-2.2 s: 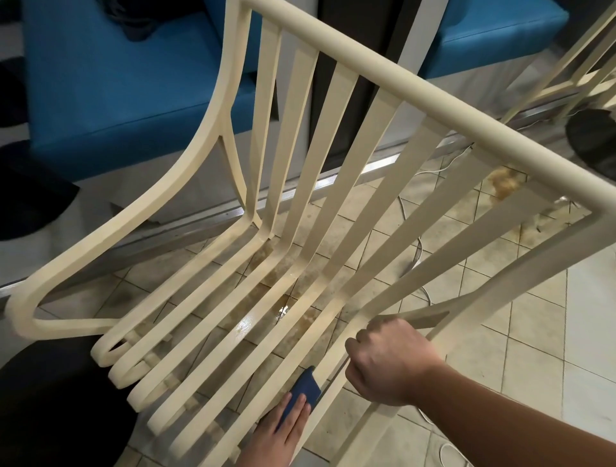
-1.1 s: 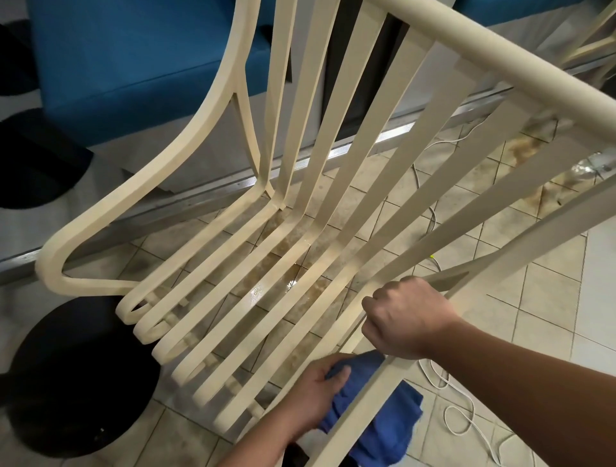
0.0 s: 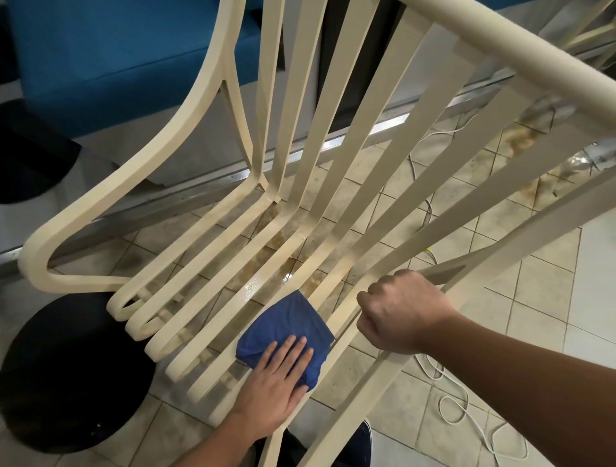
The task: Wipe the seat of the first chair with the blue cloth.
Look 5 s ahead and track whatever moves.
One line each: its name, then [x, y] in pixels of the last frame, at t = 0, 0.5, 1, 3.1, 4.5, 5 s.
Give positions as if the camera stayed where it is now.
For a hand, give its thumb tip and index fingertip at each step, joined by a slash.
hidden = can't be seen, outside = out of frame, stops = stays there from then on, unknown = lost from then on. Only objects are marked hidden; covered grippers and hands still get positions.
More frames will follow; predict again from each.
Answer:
blue cloth: [285, 339] [317, 313] [344, 278] [336, 302] [345, 295] [347, 302]
left hand: [304, 387]/[305, 350] [322, 364]/[337, 318] [350, 317]/[349, 280] [331, 364]/[342, 325] [335, 313]/[334, 295] [338, 374]/[342, 326]

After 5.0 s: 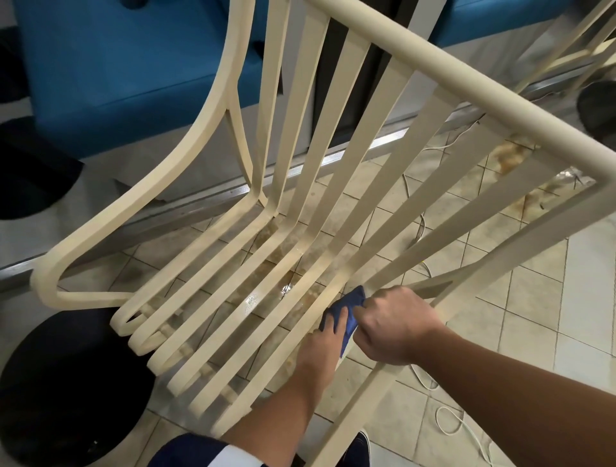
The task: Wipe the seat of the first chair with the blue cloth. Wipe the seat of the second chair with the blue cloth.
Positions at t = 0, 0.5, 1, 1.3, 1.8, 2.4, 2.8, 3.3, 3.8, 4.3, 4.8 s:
blue cloth: [344, 314] [330, 319] [269, 391] hidden hidden hidden hidden hidden hidden hidden hidden
left hand: [336, 385]/[339, 338] [317, 334]/[316, 336] [227, 366]/[263, 348] unknown
right hand: [365, 326]/[385, 331] [351, 322]/[364, 313] [305, 437]/[298, 362] unknown

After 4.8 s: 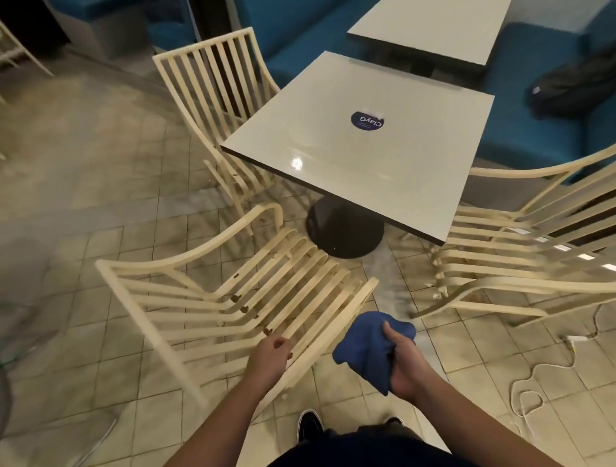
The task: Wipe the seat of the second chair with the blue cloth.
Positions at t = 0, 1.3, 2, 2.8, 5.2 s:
blue cloth: [372, 348] [346, 296] [325, 323] [345, 293] [330, 314]
left hand: [289, 339]/[292, 351] [322, 334]/[311, 351] stops
right hand: [385, 326]/[365, 339] [337, 314]/[338, 298] [322, 347]/[323, 325] [331, 303]/[344, 291] [326, 338]/[325, 321]

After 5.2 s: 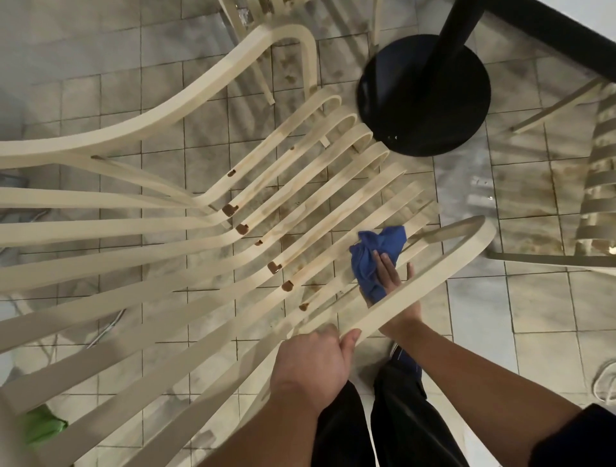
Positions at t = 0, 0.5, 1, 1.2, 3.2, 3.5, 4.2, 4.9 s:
blue cloth: [376, 258] [375, 258] [374, 257] [403, 234] hidden [346, 273] [383, 240] [403, 223]
left hand: [358, 329]/[336, 338] [354, 328]/[327, 317] [355, 329]/[332, 337] [354, 330]/[329, 337] [356, 331]/[331, 320] [357, 332]/[333, 337] stops

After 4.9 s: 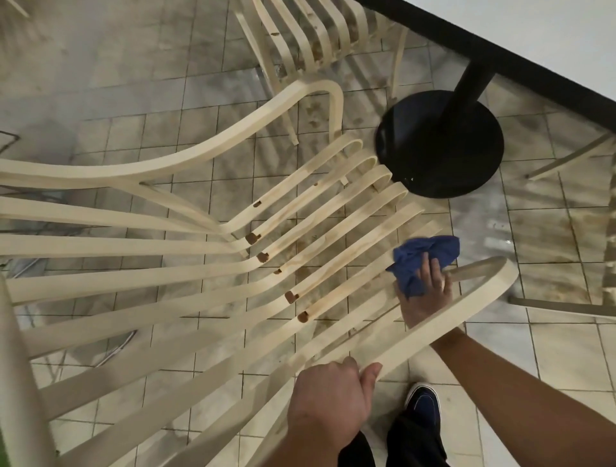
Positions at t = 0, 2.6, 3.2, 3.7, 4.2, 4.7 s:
blue cloth: [423, 260] [352, 311] [427, 259] [390, 292] [348, 331] [446, 243]
left hand: [386, 369]/[356, 370] [382, 368]/[353, 373] [379, 367]/[349, 375] [379, 364]/[353, 351] [379, 365]/[352, 369] [378, 367]/[350, 374]
right hand: [398, 281]/[416, 256] [341, 325]/[356, 300] [401, 274]/[427, 257] unknown

